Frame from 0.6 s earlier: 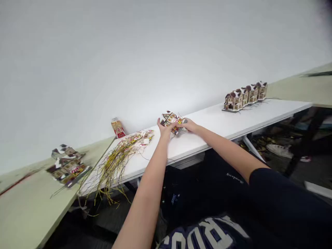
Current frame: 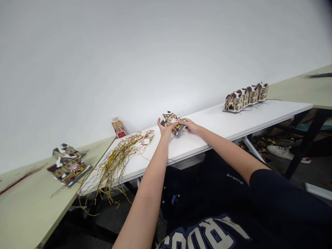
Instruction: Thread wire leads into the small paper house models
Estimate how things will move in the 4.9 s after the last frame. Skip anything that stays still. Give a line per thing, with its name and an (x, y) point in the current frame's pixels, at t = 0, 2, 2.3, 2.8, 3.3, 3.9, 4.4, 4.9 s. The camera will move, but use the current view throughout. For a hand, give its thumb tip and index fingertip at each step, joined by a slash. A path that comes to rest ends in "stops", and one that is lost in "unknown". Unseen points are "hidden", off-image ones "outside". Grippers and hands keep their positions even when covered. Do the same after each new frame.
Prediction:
small house model with snowy roof: (173, 123) (122, 118) (109, 129) (78, 157) (28, 204) stops
thin wire lead with small connector: hidden hidden hidden hidden hidden hidden (154, 116) (172, 129)
left hand: (176, 122)/(160, 118) (131, 115)/(100, 120) unknown
right hand: (177, 121)/(180, 123) (177, 124)/(180, 127) (177, 128)/(181, 129) (177, 128)/(182, 130) (177, 128)/(182, 130) (177, 128)/(181, 130) (177, 127)/(179, 128) (176, 135)/(176, 131)

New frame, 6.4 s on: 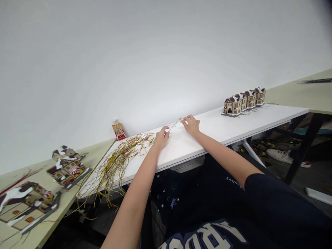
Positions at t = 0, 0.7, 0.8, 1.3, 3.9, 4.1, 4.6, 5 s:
small house model with snowy roof: (232, 107) (232, 107) (232, 107) (232, 107) (166, 124) (158, 128) (159, 131) (159, 131)
thin wire lead with small connector: (175, 124) (177, 122) (177, 121) (174, 124) (176, 138) (171, 140) (170, 138) (167, 130)
left hand: (169, 133)/(170, 129) (167, 137)/(173, 137) (169, 136)/(173, 135) (159, 123)/(161, 124) (174, 136)/(176, 137) (171, 132)/(172, 133) (169, 130)/(169, 130) (167, 128)/(166, 128)
right hand: (183, 120)/(182, 120) (190, 117)/(189, 117) (189, 117)/(188, 118) (187, 121)/(187, 123) (169, 120)/(170, 119) (165, 125)/(165, 122) (168, 123)/(167, 121) (166, 128)/(165, 127)

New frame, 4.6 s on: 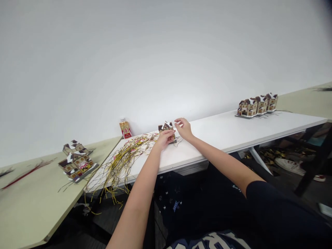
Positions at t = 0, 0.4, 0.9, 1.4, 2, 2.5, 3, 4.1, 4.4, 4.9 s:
thin wire lead with small connector: (176, 139) (173, 131) (173, 131) (174, 131) (175, 128) (174, 130) (174, 130) (181, 129) stops
right hand: (175, 125)/(174, 122) (172, 130)/(171, 128) (172, 132)/(173, 129) (172, 132)/(174, 133) (176, 128)/(178, 130) (176, 130)/(175, 128) (176, 130)/(174, 131) stops

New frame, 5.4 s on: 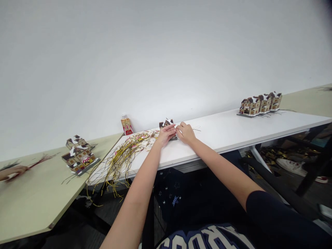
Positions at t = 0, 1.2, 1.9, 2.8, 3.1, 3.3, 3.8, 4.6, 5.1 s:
left hand: (176, 131)/(175, 125) (174, 128)/(172, 127) (174, 130)/(161, 122) (175, 137)/(164, 124) stops

